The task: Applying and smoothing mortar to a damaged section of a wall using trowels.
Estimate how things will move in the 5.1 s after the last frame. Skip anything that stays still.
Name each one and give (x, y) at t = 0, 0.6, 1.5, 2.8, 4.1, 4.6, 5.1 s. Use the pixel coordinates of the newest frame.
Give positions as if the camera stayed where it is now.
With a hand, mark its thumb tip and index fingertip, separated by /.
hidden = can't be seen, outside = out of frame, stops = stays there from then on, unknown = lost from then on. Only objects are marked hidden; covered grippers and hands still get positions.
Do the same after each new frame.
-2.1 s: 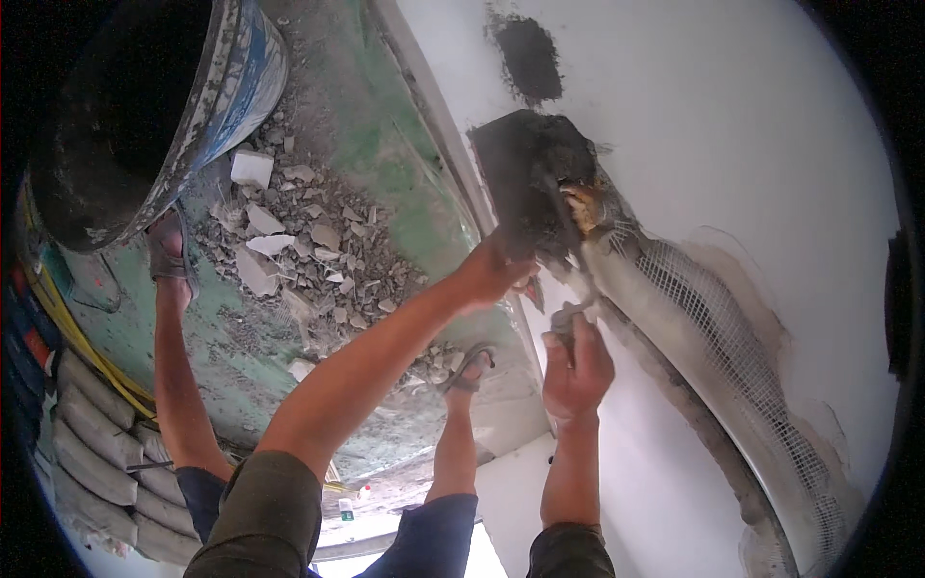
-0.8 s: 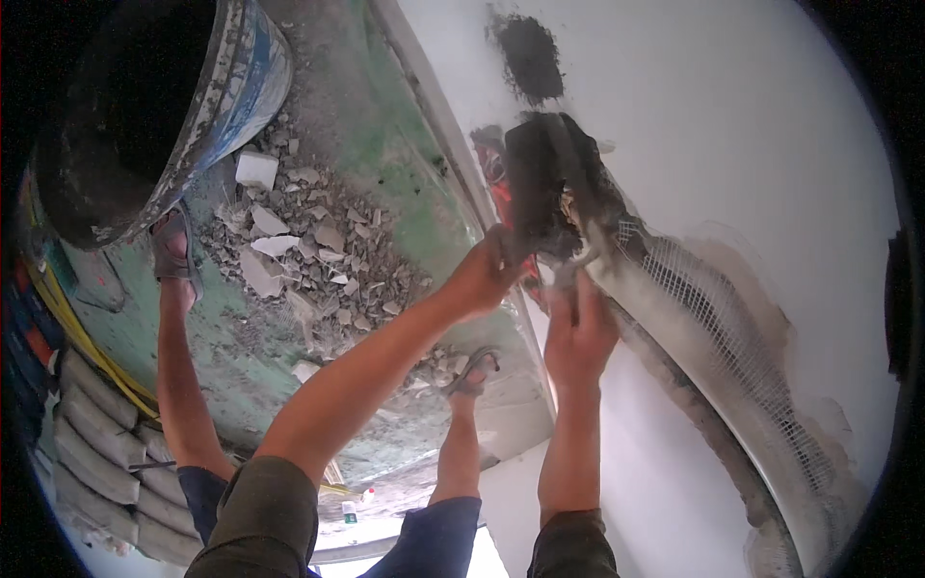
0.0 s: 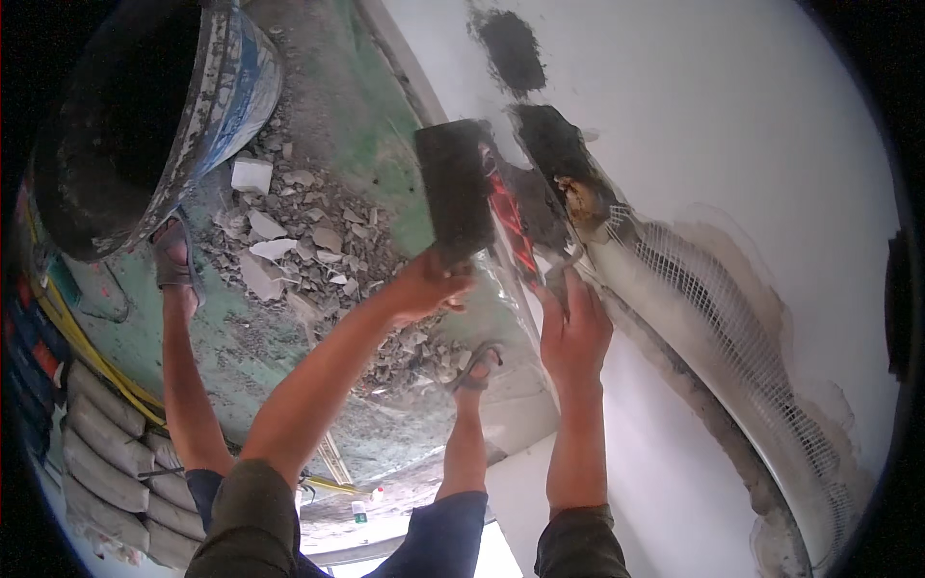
wide rectangular trowel with wooden handle: (454, 195) (329, 337) (100, 206) (164, 187) (52, 222) (88, 188) (90, 168)
narrow steel plastering trowel: (546, 210) (617, 230) (174, 72) (207, 49) (124, 130) (135, 115) (215, 192)
left hand: (470, 283)/(469, 264) (361, 407)/(362, 402) (108, 268)/(132, 257) (156, 284)/(181, 274) (67, 283)/(95, 260) (116, 251)/(119, 259) (116, 263)/(121, 283)
right hand: (546, 297)/(566, 270) (579, 311)/(608, 291) (189, 173)/(224, 110) (217, 65)/(232, 55) (151, 126)/(175, 98) (138, 259)/(162, 194) (236, 299)/(233, 265)

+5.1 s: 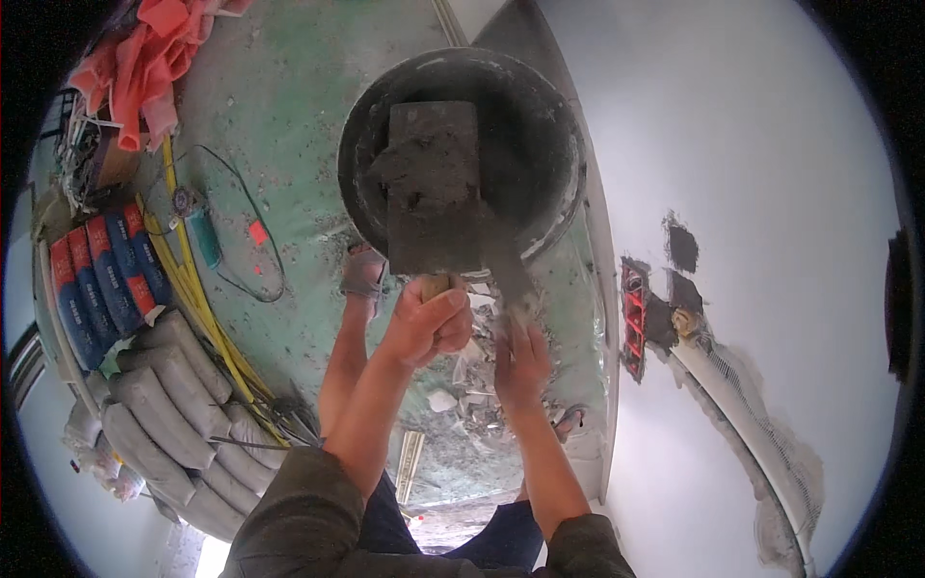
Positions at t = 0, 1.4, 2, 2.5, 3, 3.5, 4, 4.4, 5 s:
wide rectangular trowel with wooden handle: (434, 199) (549, 312) (632, 284) stops
narrow steel plastering trowel: (506, 263) (620, 381) (657, 384) (641, 351) (660, 331) (674, 322) (666, 357) (654, 293) (675, 316)
left hand: (460, 289)/(453, 303) (541, 389)/(544, 389) (638, 329)/(639, 328) stops
right hand: (502, 337)/(515, 316) (592, 440)/(590, 429) (637, 421)/(647, 407) (632, 392)/(643, 377) (641, 364)/(652, 354) (652, 373)/(664, 363) (635, 395)/(644, 384) (635, 339)/(641, 331) (648, 356)/(657, 346)

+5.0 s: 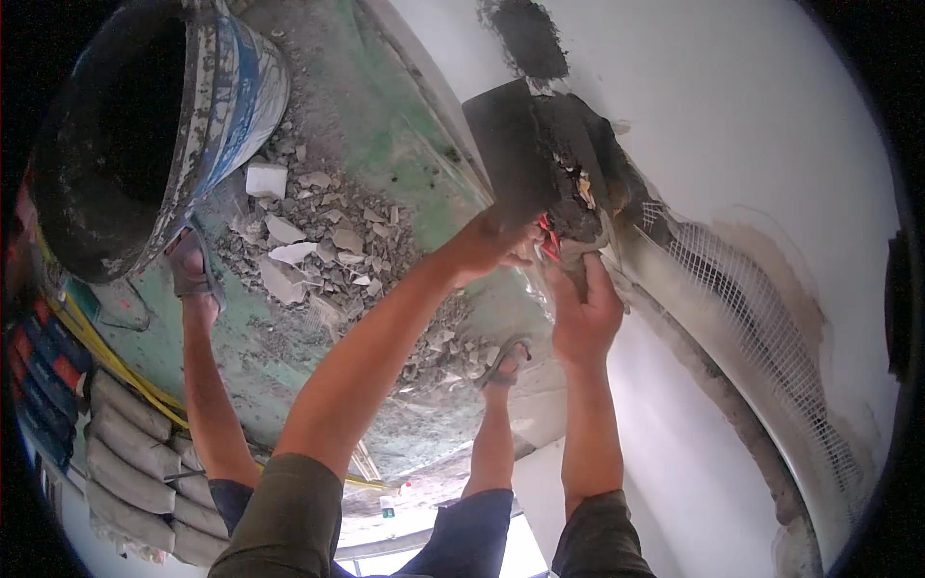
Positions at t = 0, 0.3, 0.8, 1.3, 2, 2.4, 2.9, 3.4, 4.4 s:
narrow steel plastering trowel: (590, 188) (623, 207) (666, 228) (580, 212) (596, 185) (613, 199) (640, 224) (564, 190) (658, 213)
right hand: (554, 269)/(570, 248) (578, 292)/(593, 270) (591, 319)/(599, 295) (550, 289)/(561, 266) (558, 261)/(573, 242) (575, 275)/(590, 256) (580, 294)/(597, 274) (543, 272)/(557, 242) (579, 294)/(592, 274)

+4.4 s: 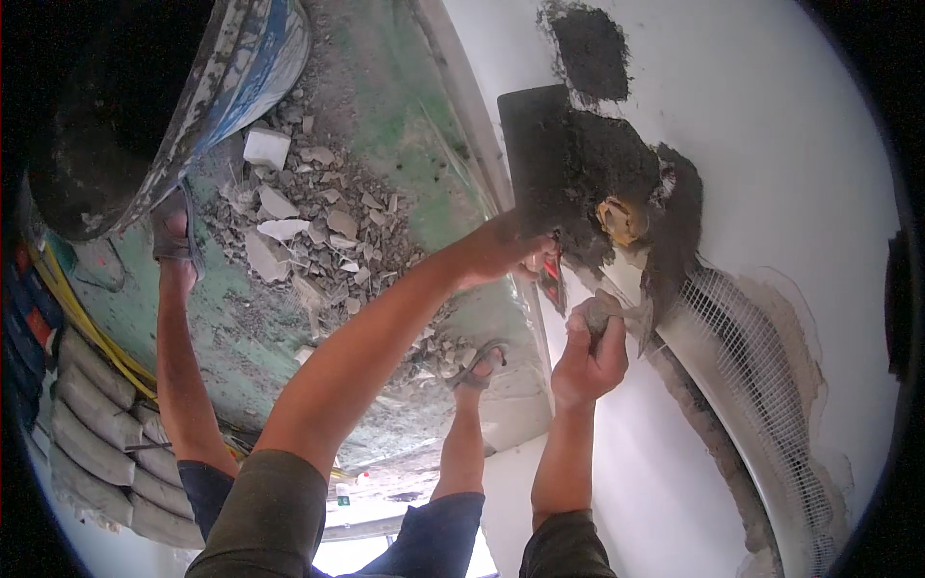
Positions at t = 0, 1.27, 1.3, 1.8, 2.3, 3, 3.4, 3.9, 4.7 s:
narrow steel plastering trowel: (668, 246) (634, 216) (639, 223) (574, 229) (602, 208) (587, 203) (651, 254) (636, 253) (603, 197)
left hand: (549, 241)/(551, 222) (545, 238)/(547, 228) (546, 237)/(549, 227) (550, 243)/(551, 235) (555, 243)/(555, 233) (561, 247)/(556, 222) (566, 246)/(560, 233) (569, 244)/(563, 243) (566, 248)/(561, 232)
right hand: (579, 313)/(594, 294) (567, 309)/(576, 292) (572, 305)/(584, 289) (544, 307)/(555, 289) (562, 287)/(576, 281) (557, 296)/(565, 281) (586, 334)/(591, 321) (588, 338)/(601, 322) (569, 299)/(588, 280)

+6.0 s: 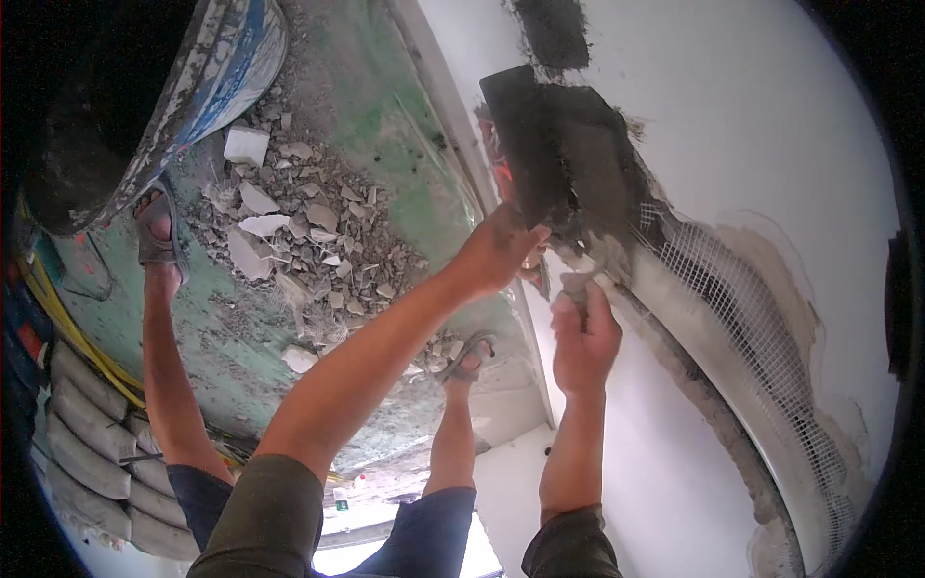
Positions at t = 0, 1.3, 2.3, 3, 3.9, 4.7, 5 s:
wide rectangular trowel with wooden handle: (523, 150) (295, 338) (362, 164) (417, 150) (99, 175) hidden hidden
narrow steel plastering trowel: (604, 205) (489, 273) (454, 194) (452, 166) (154, 62) (182, 280) (245, 225)
left hand: (542, 233)/(536, 218) (332, 396)/(342, 391) (343, 227)/(334, 234) (378, 185)/(369, 180) (106, 295)/(108, 301) (54, 184)/(58, 171) (69, 147)/(69, 159)
right hand: (559, 294)/(564, 277) (459, 333)/(460, 335) (473, 235)/(475, 234) (470, 207)/(474, 203) (256, 292)/(188, 133) (204, 414)/(233, 380) (251, 344)/(275, 313)

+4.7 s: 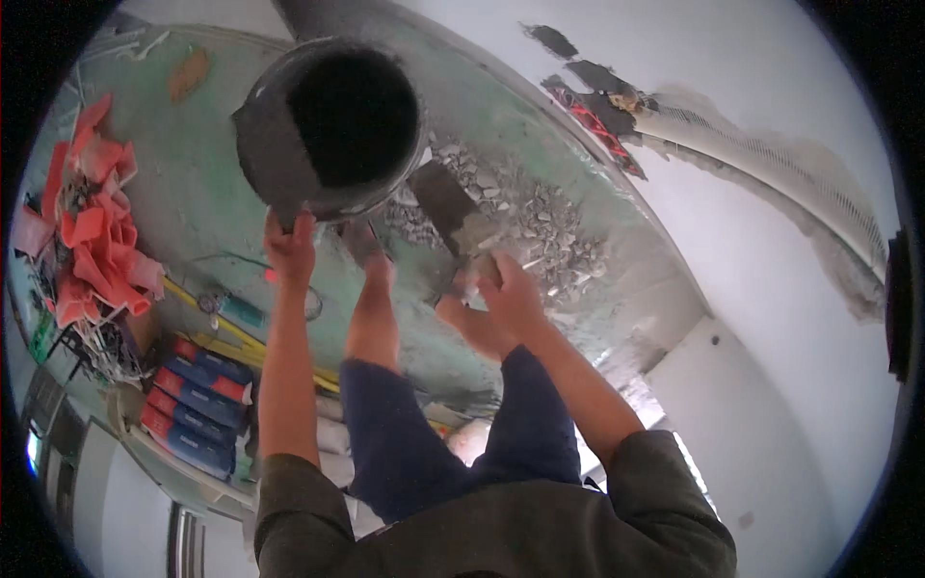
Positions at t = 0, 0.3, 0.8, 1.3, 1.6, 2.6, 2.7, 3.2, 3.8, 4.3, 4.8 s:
wide rectangular trowel with wooden handle: (276, 162) (278, 144) (263, 122) (265, 136) (272, 125) (268, 105) (258, 108) (268, 111) stops
narrow steel plastering trowel: (452, 212) (466, 185) (470, 113) (457, 85) (469, 86) (427, 123) (448, 114) (546, 70) (542, 38) (514, 35) (544, 63)
left hand: (306, 209)/(302, 203) (306, 188)/(306, 196) (300, 166)/(296, 175) (311, 164)/(303, 164) (304, 167)/(292, 166) (292, 153)/(279, 160) (291, 148)/(277, 154) (298, 157)/(277, 156) (301, 161)/(272, 160) (304, 160)/(272, 160) (297, 162)/(276, 166)
right hand: (483, 275)/(493, 256) (492, 242)/(497, 226) (457, 126)/(453, 130) (458, 94)/(458, 94) (453, 105)/(448, 107) (470, 183)/(473, 164) (473, 184)/(473, 172) (481, 79)/(487, 73) (480, 28)/(489, 26) (451, 39)/(460, 36) (482, 70)/(489, 66)

